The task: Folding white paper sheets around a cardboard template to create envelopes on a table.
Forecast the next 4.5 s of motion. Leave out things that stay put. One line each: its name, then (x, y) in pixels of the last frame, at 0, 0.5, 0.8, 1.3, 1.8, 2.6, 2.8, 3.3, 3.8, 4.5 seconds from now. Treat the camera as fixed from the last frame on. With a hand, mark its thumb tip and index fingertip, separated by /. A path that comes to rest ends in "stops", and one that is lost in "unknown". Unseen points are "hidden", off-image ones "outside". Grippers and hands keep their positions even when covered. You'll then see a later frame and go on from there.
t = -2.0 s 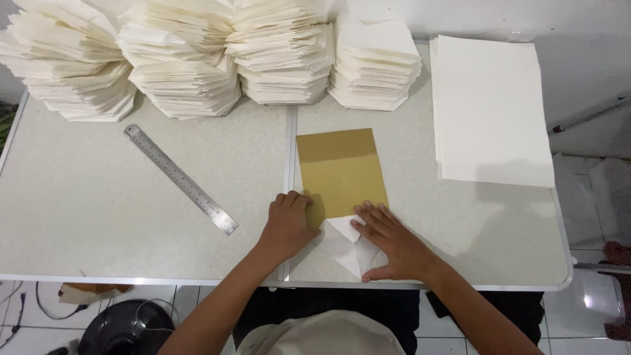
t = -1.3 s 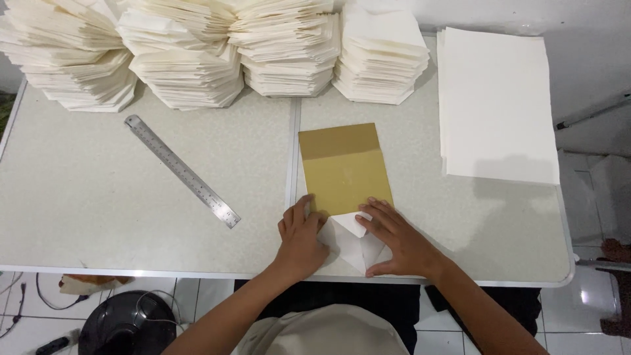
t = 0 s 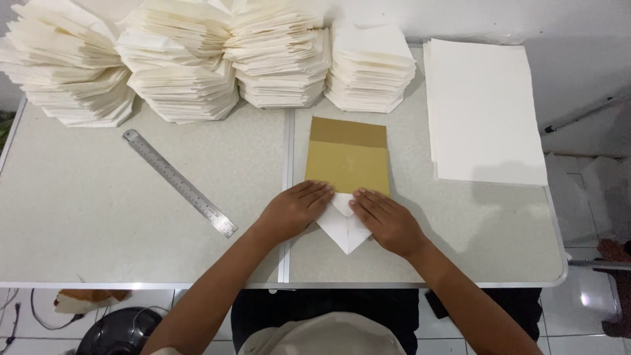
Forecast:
mustard cardboard template: (347, 165) (349, 163) (347, 161) (348, 165) (350, 164) (346, 163) (345, 164) (346, 160) (334, 155) (334, 156)
folded white paper envelope: (345, 223) (345, 217) (346, 219) (346, 218) (348, 217) (348, 215) (349, 217) (350, 219) (346, 209) (345, 209)
left hand: (322, 205)/(333, 190) (325, 199)/(333, 188) (336, 217)/(348, 206) (336, 235)/(343, 225) (336, 236)/(348, 226) (343, 222)/(341, 219) (345, 220)/(344, 217) (338, 208)/(338, 206) (333, 206)/(336, 202) (331, 207)/(336, 199)
right hand: (358, 218)/(347, 201) (357, 219)/(346, 207) (353, 221)/(344, 211) (349, 235)/(343, 233) (348, 248)/(346, 242) (347, 222)/(352, 224) (347, 223)/(352, 225) (354, 219)/(360, 204) (353, 219)/(361, 188) (338, 222)/(352, 183)

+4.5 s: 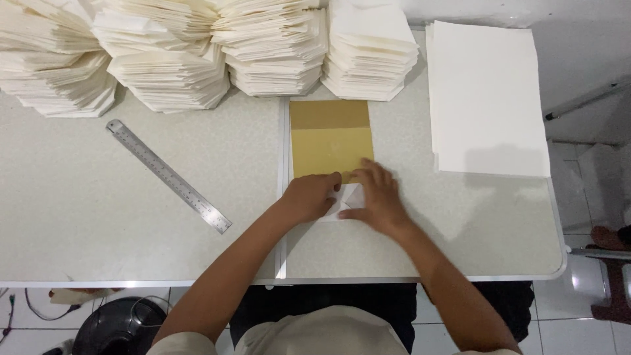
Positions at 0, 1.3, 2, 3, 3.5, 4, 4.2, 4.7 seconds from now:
mustard cardboard template: (332, 146) (338, 159) (341, 158) (356, 154) (360, 153) (361, 158) stops
folded white paper envelope: (344, 201) (345, 218) (342, 217) (337, 209) (318, 193) (325, 200) (322, 199) (327, 201)
left hand: (330, 199)/(334, 191) (323, 225)/(327, 207) (326, 220)/(336, 204) (323, 212)/(338, 196) (320, 192)/(316, 161) (311, 183)/(295, 145) stops
right hand: (337, 214)/(351, 174) (355, 226)/(352, 215) (351, 220)/(350, 216) (348, 224)/(345, 217) (322, 236)/(317, 204) (346, 250)/(344, 221) (336, 233)/(332, 208) (359, 140)/(391, 104)

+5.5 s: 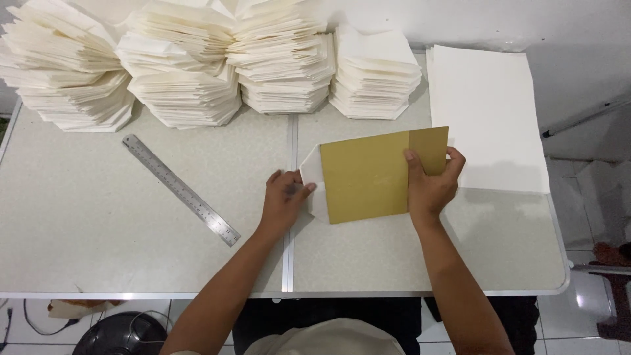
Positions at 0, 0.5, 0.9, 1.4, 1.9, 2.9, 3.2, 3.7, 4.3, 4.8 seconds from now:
mustard cardboard template: (380, 177) (378, 176) (411, 169) (404, 163) (381, 193) stops
folded white paper envelope: (314, 184) (313, 184) (292, 166) (361, 204) (354, 216) (358, 216) (362, 215) (362, 199) (351, 160) (351, 165)
left hand: (313, 183)/(307, 188) (305, 184)/(304, 193) (243, 170)/(245, 177) (309, 184)/(308, 183) (330, 187)/(326, 167) (330, 192)/(337, 170) (327, 189)/(333, 167) (308, 179)/(307, 154) (330, 189)/(337, 167) (329, 192)/(334, 168)
right hand: (409, 149)/(444, 149) (407, 149)/(441, 150) (441, 150)/(471, 151) (407, 184)/(422, 168) (367, 199)/(361, 182) (382, 209)/(401, 185) (393, 212)/(417, 192) (320, 230)/(326, 204) (327, 223)/(330, 195) (392, 195)/(406, 172)

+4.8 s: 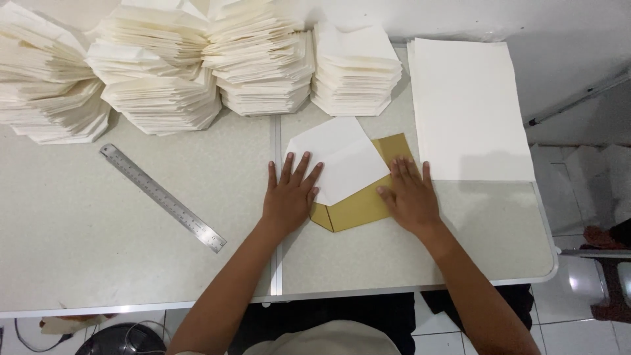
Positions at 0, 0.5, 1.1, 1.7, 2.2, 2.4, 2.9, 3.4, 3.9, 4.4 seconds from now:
mustard cardboard template: (367, 187) (367, 187) (367, 187) (367, 187) (367, 187) (367, 187) (367, 187) (367, 187) (367, 187) (348, 178)
folded white paper envelope: (337, 161) (334, 166) (339, 156) (315, 142) (334, 68) outside (353, 46) (352, 46) (358, 43) (358, 43)
left hand: (316, 189)/(320, 165) (312, 213)/(313, 185) (318, 194)/(324, 181) (309, 186)/(318, 186) (343, 196)/(341, 175) (342, 201)/(340, 180) (347, 199)/(344, 185) (348, 197)/(345, 184) (347, 202)/(345, 183) (341, 209)/(325, 178)
right hand: (380, 188)/(393, 164) (378, 187)/(391, 163) (362, 201)/(396, 177) (317, 211)/(325, 171) (394, 92)/(380, 70) outside (359, 64)/(351, 51) (355, 72)/(350, 60) (359, 97)/(361, 66) (365, 198)/(381, 174)

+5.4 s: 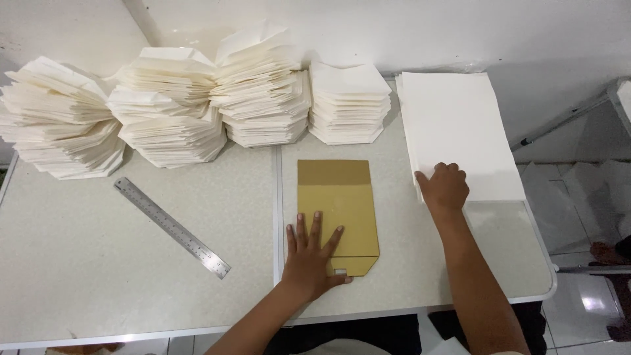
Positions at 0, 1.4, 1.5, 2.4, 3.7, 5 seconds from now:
mustard cardboard template: (337, 217) (336, 214) (336, 214) (336, 214) (336, 214) (376, 210)
white paper sheet: (458, 135) (459, 134) (459, 134) (374, 201) (293, 191) (292, 185)
left hand: (351, 277)/(338, 226) (353, 277)/(339, 226) (352, 276)/(339, 225) (352, 253)/(356, 253) (241, 207)/(219, 181) (333, 241)/(313, 205)
right hand: (419, 175)/(438, 175) (431, 177)/(432, 186) (434, 174)/(435, 179) (369, 219)/(358, 210) (368, 193)/(363, 196) (392, 217)/(396, 198)

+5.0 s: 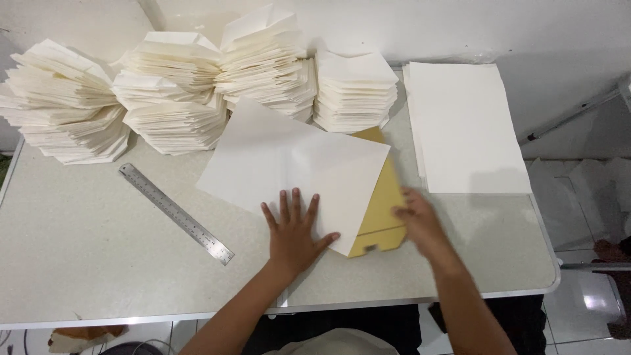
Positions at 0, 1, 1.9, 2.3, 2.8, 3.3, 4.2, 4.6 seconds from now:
mustard cardboard template: (380, 202) (353, 201) (343, 194) (342, 194) (341, 193) (339, 179) stops
white paper sheet: (296, 175) (342, 224) stops
left hand: (336, 232)/(316, 196) (324, 247)/(312, 212) (328, 256)/(303, 207) (325, 247)/(302, 210) (320, 243)/(303, 206) (322, 245)/(309, 212) (323, 251)/(308, 214) (325, 253)/(308, 214)
right hand: (396, 210)/(401, 191) (393, 214)/(394, 198) (377, 229)/(378, 201) (379, 232)/(376, 205) (384, 206)/(381, 195) (374, 162)/(376, 150) (373, 212)/(375, 203) (371, 214)/(375, 201)

